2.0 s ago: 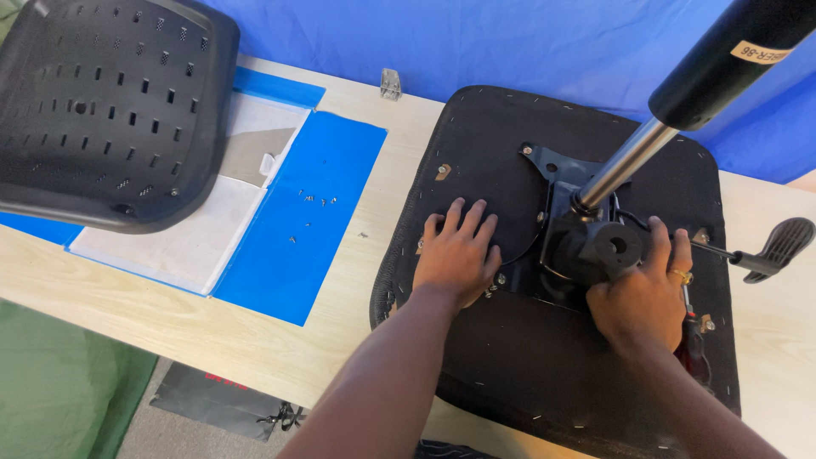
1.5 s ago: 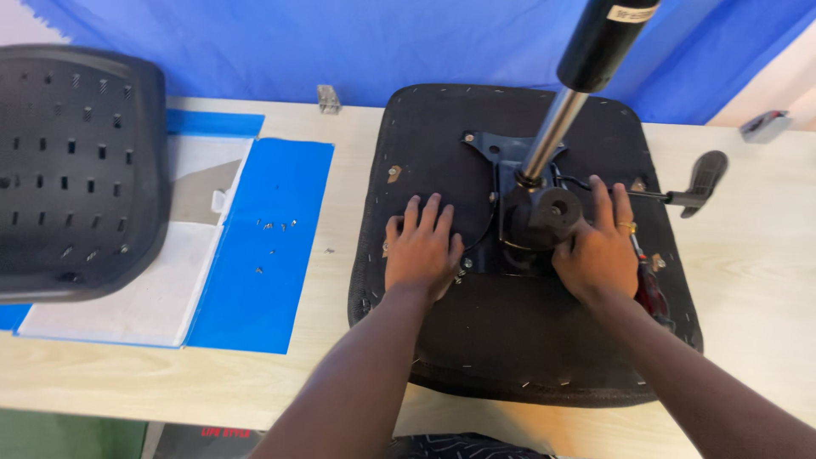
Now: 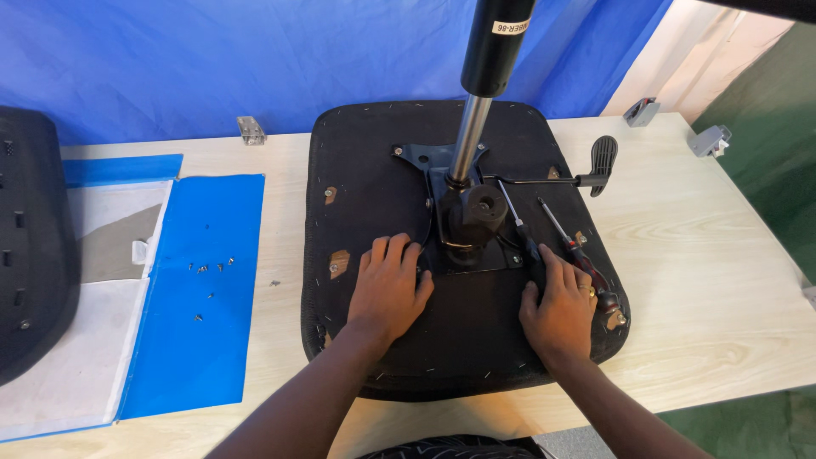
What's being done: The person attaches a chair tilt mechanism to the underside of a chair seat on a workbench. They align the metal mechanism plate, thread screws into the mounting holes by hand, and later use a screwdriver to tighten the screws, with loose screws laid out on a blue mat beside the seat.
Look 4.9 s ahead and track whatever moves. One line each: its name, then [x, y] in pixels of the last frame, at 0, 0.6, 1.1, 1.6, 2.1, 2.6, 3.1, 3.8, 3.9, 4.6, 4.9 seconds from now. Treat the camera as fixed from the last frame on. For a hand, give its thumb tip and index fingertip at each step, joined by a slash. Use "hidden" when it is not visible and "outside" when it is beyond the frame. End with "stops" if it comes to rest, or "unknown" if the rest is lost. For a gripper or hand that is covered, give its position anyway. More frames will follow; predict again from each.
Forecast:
black-handled screwdriver: [523, 233] [523, 233] [523, 233] [523, 233] [523, 233] [523, 233] [523, 233] [523, 233] [523, 233] [526, 243] [535, 246]
left hand: [428, 274]/[415, 244] [416, 263]/[398, 264] [403, 283]/[385, 273] [402, 266]/[385, 269] [401, 268]/[385, 270] [407, 276]/[383, 279] [400, 265]/[381, 276] [257, 242]/[267, 259] [260, 246]/[263, 265] [297, 277]/[286, 282] [286, 258]/[274, 266]
right hand: [532, 285]/[545, 247] [532, 287]/[545, 248] [533, 286]/[547, 246] [533, 286]/[546, 247] [534, 286]/[548, 247] [533, 287]/[548, 248] [532, 286]/[546, 247] [530, 286]/[545, 247] [529, 286]/[544, 246] [529, 281]/[546, 249] [539, 264]/[556, 243]

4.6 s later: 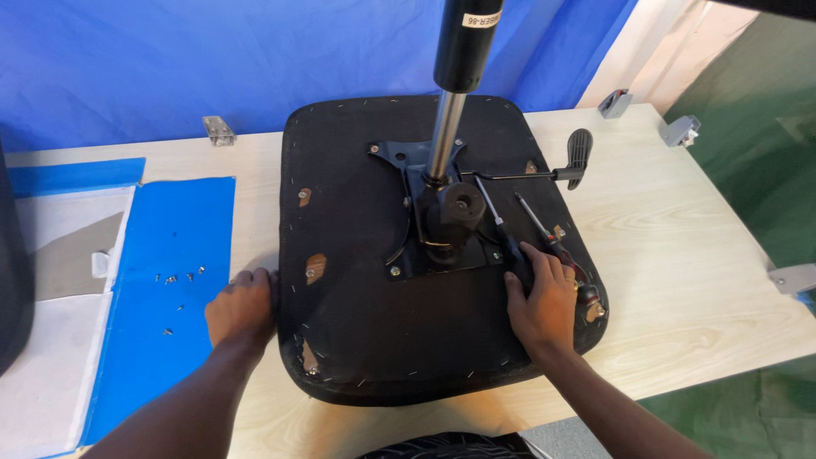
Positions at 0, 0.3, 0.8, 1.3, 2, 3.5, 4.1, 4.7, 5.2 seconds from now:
black-handled screwdriver: [505, 237] [513, 240] [505, 223] [453, 219] [448, 223] [415, 207] [406, 222] [399, 207] [397, 204]
left hand: [272, 280]/[261, 286] [259, 261]/[247, 270] [370, 270]/[368, 249] [389, 273]/[385, 266] [389, 271]/[386, 264] [391, 268]/[389, 258] [393, 266]/[388, 260] stops
right hand: [509, 275]/[525, 243] [518, 259]/[534, 237] [508, 216]/[531, 188] [451, 225]/[478, 179] [455, 235]/[466, 176] [385, 192]/[428, 182] [401, 187]/[459, 202] [384, 184]/[411, 179] [377, 189]/[405, 180]

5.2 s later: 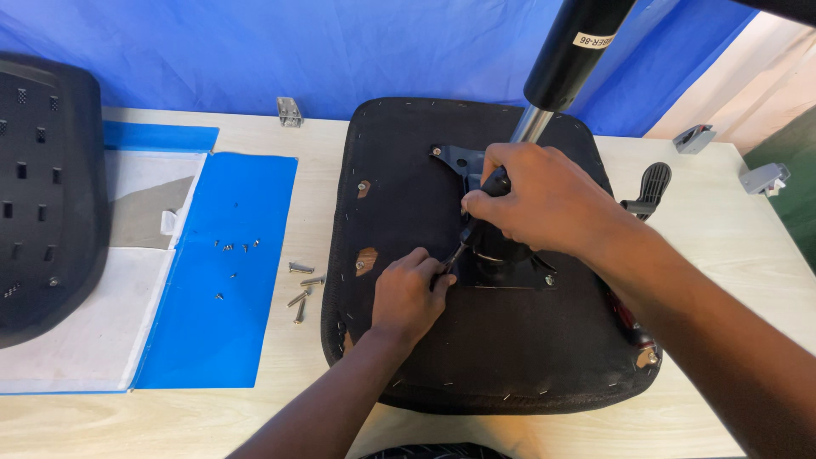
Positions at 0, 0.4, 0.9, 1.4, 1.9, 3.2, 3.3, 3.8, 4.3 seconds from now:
left hand: [451, 277]/[441, 274] [451, 277]/[437, 281] [452, 277]/[437, 281] [454, 278]/[439, 279] [456, 276]/[447, 269] [460, 281]/[447, 270] [457, 277]/[447, 269] [438, 278]/[449, 263] [440, 259]/[428, 268]
right hand: [461, 202]/[488, 197] [464, 210]/[491, 198] [463, 209]/[489, 205] [475, 226]/[480, 204] [492, 227]/[471, 232] [463, 222]/[498, 177] [471, 225]/[504, 180] [465, 213]/[512, 161] [463, 203]/[512, 157]

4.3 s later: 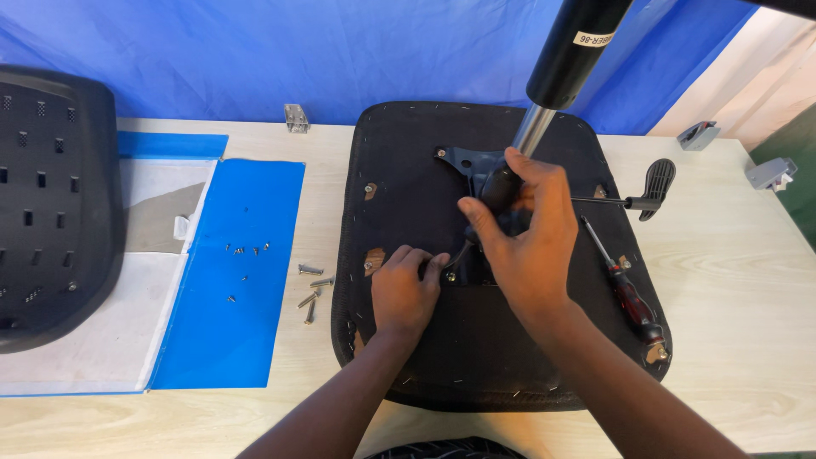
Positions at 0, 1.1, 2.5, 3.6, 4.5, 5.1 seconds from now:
left hand: [443, 258]/[431, 267] [463, 271]/[450, 268] [461, 274]/[452, 268] [465, 276]/[451, 269] [446, 265]/[434, 262] [426, 243]/[415, 254]
right hand: [463, 202]/[511, 155] [467, 194]/[490, 147] [468, 203]/[503, 158] [474, 201]/[514, 148] [468, 196]/[512, 153] [460, 199]/[501, 152]

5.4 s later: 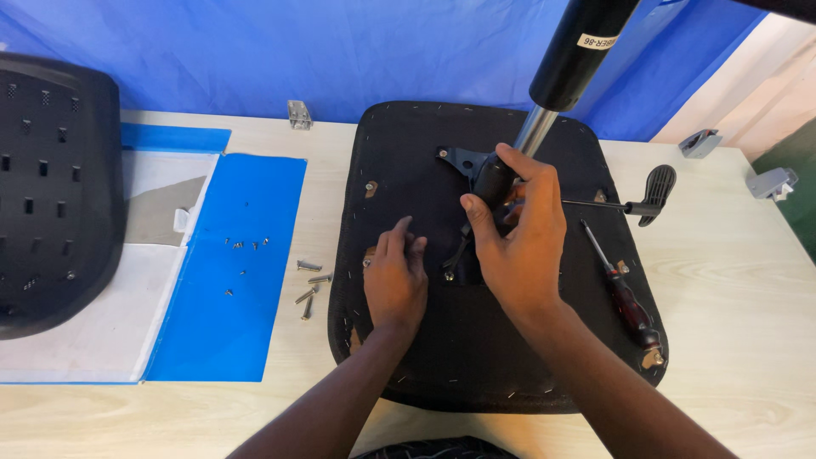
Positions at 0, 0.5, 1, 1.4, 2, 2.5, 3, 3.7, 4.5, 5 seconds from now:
left hand: [421, 236]/[407, 224] [432, 246]/[427, 248] [436, 251]/[433, 252] [455, 270]/[447, 257] [457, 275]/[450, 268] [458, 275]/[450, 266] [457, 278]/[450, 269] [462, 279]/[453, 267] [463, 276]/[443, 275] [461, 275]/[447, 269]
right hand: [462, 196]/[506, 150] [465, 192]/[511, 150] [488, 188]/[517, 142] [476, 181]/[513, 143] [465, 189]/[506, 141] [455, 196]/[499, 149] [473, 200]/[511, 147] [470, 195]/[509, 151] [467, 192]/[513, 153] [461, 196]/[511, 151]

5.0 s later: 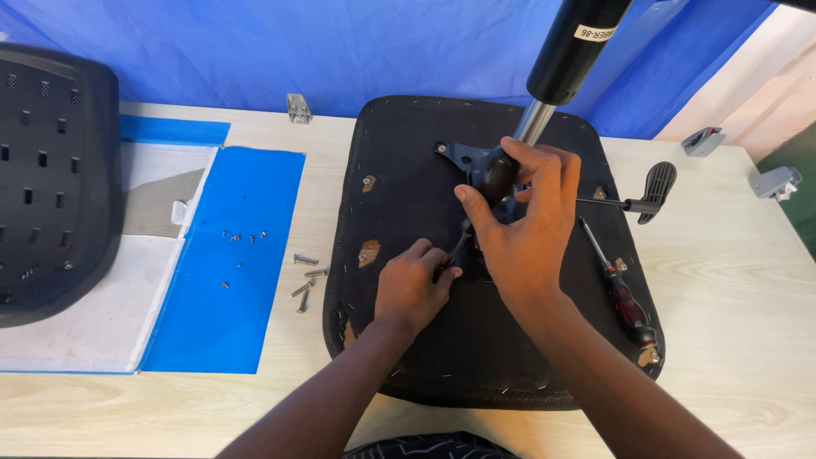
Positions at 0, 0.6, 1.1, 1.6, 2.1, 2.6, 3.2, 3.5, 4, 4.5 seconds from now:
left hand: [459, 271]/[445, 265] [459, 266]/[446, 262] [456, 274]/[447, 265] [454, 274]/[447, 267] [454, 276]/[447, 268] [456, 276]/[448, 268] [448, 278]/[448, 268] [429, 246]/[425, 247] [437, 245]/[427, 253] [428, 239]/[420, 249]
right hand: [459, 190]/[510, 145] [492, 198]/[520, 144] [492, 190]/[524, 142] [485, 185]/[518, 140] [488, 188]/[518, 140] [469, 187]/[505, 146] [475, 190]/[519, 146] [483, 187]/[514, 143] [472, 191]/[513, 147] [479, 191]/[498, 144]

